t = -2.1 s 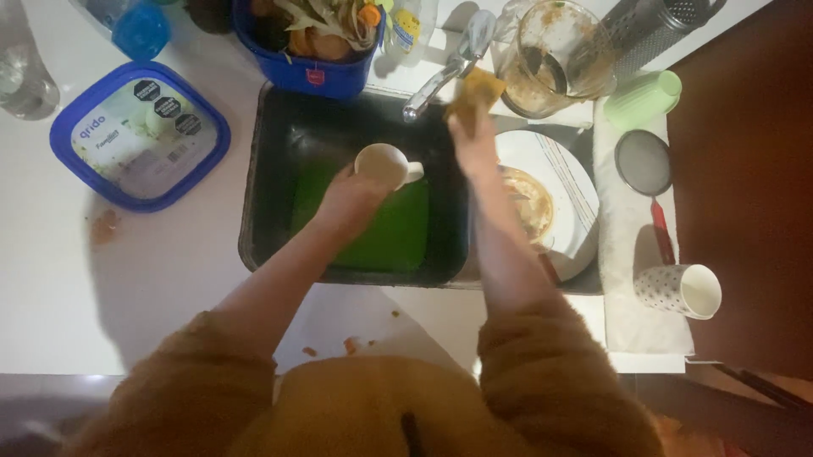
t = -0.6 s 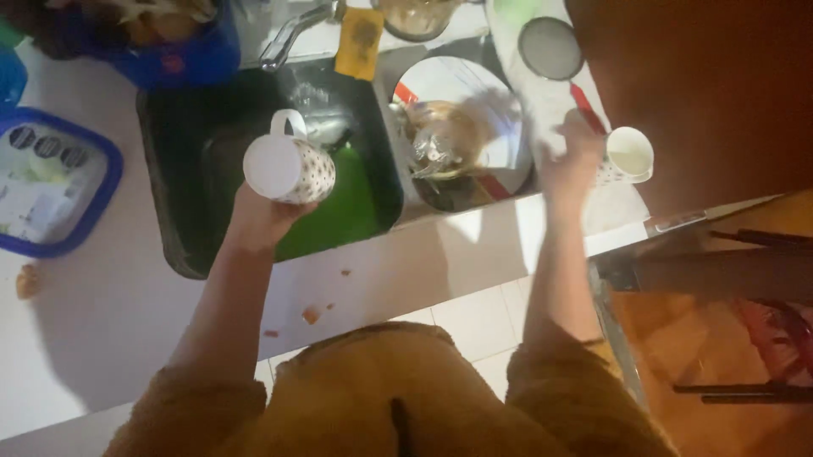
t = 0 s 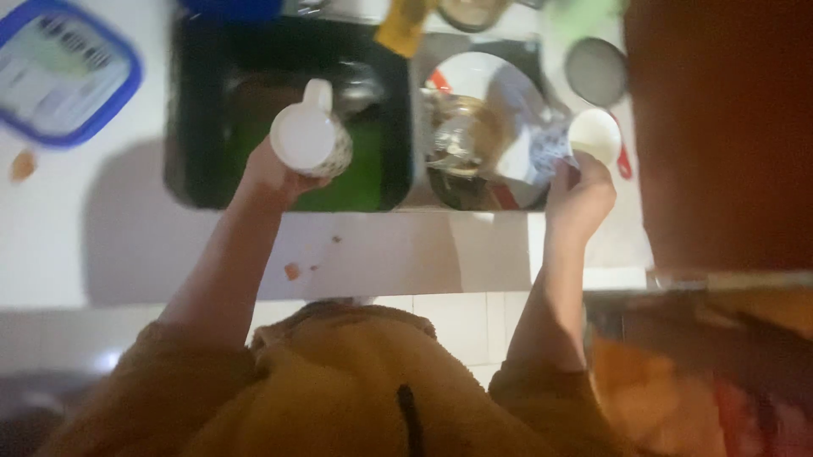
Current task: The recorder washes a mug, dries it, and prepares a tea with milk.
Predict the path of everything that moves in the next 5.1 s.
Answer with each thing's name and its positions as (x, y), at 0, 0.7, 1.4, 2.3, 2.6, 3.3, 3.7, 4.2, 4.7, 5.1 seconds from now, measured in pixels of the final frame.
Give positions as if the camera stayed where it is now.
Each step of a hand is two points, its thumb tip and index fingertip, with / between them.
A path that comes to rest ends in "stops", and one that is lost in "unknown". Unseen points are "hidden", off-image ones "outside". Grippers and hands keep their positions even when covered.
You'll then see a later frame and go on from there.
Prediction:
white patterned mug: (311, 140) (137, 189) outside outside outside outside stops
white patterned mug: (578, 143) (285, 130) outside outside outside outside stops
left hand: (319, 163)/(321, 127) outside/(60, 182) outside outside outside outside outside outside outside unknown
right hand: (559, 165)/(574, 158) (330, 128)/(304, 121) outside outside outside outside outside outside unknown

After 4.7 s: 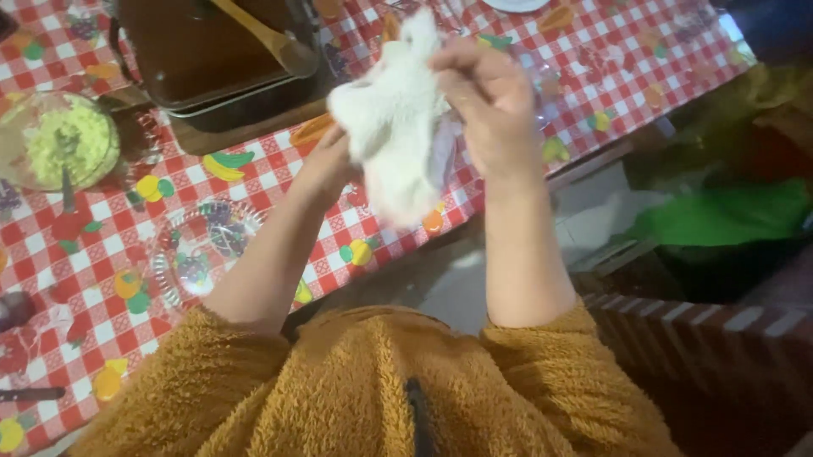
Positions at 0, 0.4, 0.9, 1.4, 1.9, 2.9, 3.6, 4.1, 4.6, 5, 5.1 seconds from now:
white dish towel with colorful print: (396, 121) (423, 145) (424, 73) (543, 289) (670, 250) outside outside outside outside outside outside
left hand: (364, 120)/(375, 123) (450, 103)/(446, 69) (459, 79)/outside (509, 315)/(636, 285) (791, 323)/(802, 291) outside outside outside outside outside outside
right hand: (440, 82)/(436, 67) (436, 130)/(436, 89) (464, 153)/(483, 104) (507, 175)/(503, 134) (668, 330)/(654, 293) outside outside outside outside outside outside

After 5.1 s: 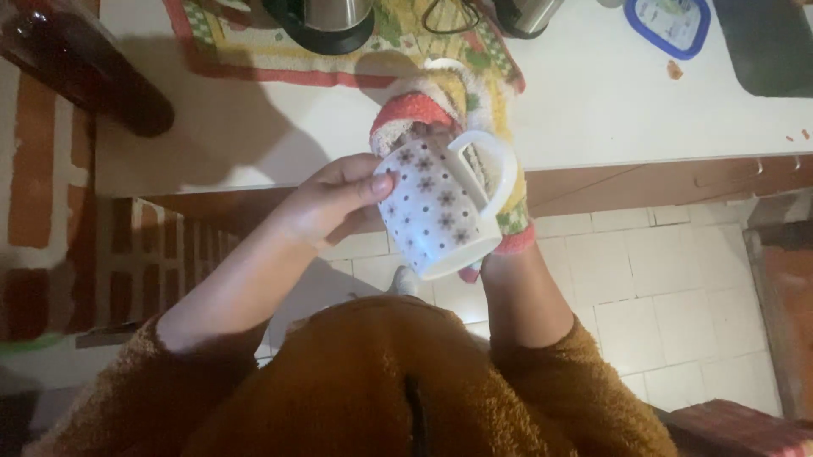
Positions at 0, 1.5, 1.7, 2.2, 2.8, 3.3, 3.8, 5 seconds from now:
white patterned mug: (436, 207) (331, 109) stops
white dish towel with colorful print: (451, 114) (414, 203) (413, 210) (521, 187) (340, 171) (176, 69) (222, 109) hidden
left hand: (382, 176)/(415, 179) (386, 228)/(394, 195) (392, 231)/(412, 159) (464, 243)/(493, 203) (414, 229)/(413, 177) (217, 138)/(149, 66) (283, 156)/(255, 115) (561, 169)/(561, 153)
right hand: (473, 138)/(453, 117) (407, 233)/(404, 196) (417, 249)/(405, 222) (377, 253)/(370, 210) (385, 245)/(386, 182) (447, 200)/(451, 192) (496, 169)/(505, 137) (667, 125)/(667, 105)

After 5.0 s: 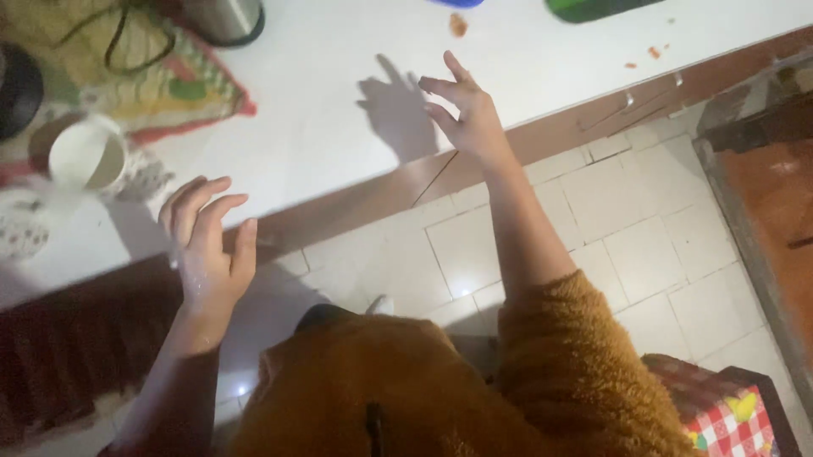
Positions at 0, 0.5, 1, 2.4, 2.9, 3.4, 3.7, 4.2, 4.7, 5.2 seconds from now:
left hand: (251, 216)/(242, 198) (352, 91)/(341, 72) (438, 27)/(435, 3) (521, 74)/(515, 62) (531, 65)/(518, 66) (520, 66)/(517, 65) (523, 60)/(517, 60) (527, 53)/(527, 45) (527, 57)/outside (211, 152)/(157, 140)
right hand: (422, 105)/(419, 79) outside outside outside outside outside outside (562, 6)/outside outside (453, 3)/outside

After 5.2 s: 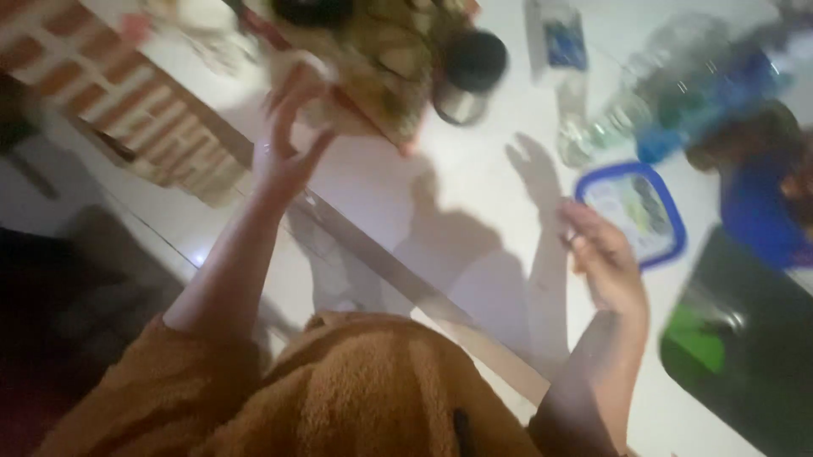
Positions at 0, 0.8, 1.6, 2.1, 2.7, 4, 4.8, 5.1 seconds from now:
white dish towel with colorful print: (197, 32) (197, 32) (183, 34) (139, 99) (421, 155) (442, 149) stops
round white plastic container: hidden hidden hidden hidden hidden outside (433, 141) (354, 207)
round purple lid: hidden hidden hidden hidden hidden hidden (457, 105) (366, 185)
left hand: (332, 129)/(317, 91) (153, 74)/(160, 73) outside outside (323, 120)/(346, 55) outside (385, 188)/(410, 56) (316, 237)/(352, 164)
right hand: (576, 239)/(574, 209) (444, 125)/(397, 138) (169, 63)/(159, 63) outside (231, 113)/(295, 67) outside (508, 234)/(521, 193) (399, 259)/(408, 241)

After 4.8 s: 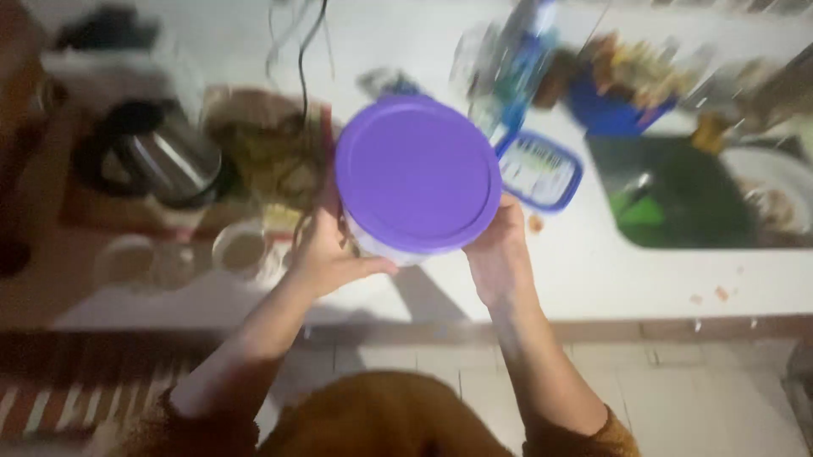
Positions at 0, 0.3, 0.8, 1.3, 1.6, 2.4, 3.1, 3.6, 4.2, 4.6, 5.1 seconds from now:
round white plastic container: (409, 209) (374, 310) (352, 257) (357, 258) (340, 254) (359, 242) (374, 232) stops
round purple lid: (418, 174) (376, 285) (351, 250) (364, 249) (366, 218) (431, 236) (422, 237) stops
left hand: (391, 270)/(337, 164) (355, 354)/(333, 274) (338, 310)/(314, 251) (336, 307)/(319, 243) (335, 293)/(321, 243) (336, 307)/(311, 257) (147, 246)/(108, 204) outside unknown
right hand: (511, 233)/(488, 199) (434, 316)/(422, 297) (382, 233)/(388, 221) (334, 226)/(328, 212) (358, 181)/(355, 162) (409, 275)/(416, 266) (158, 248)/(168, 247) outside unknown

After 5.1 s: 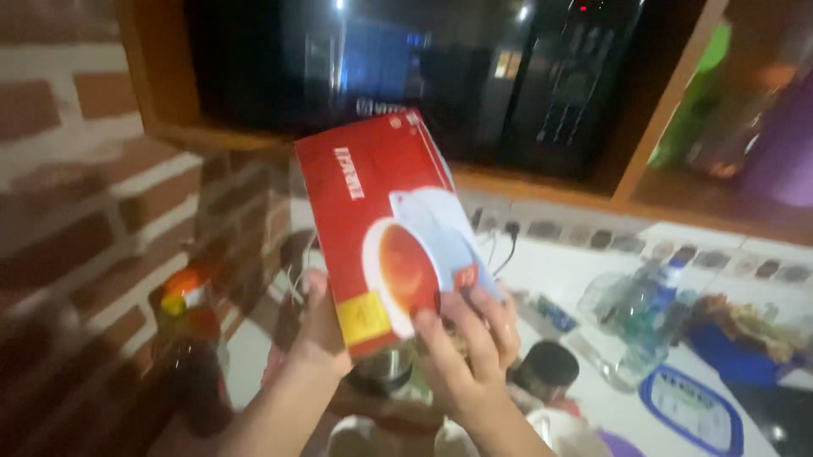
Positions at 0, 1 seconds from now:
red tea box: (391, 228) (399, 404)
left hand: (305, 276)/(381, 246) (363, 445)/(382, 438)
right hand: (422, 329)/(430, 311) outside

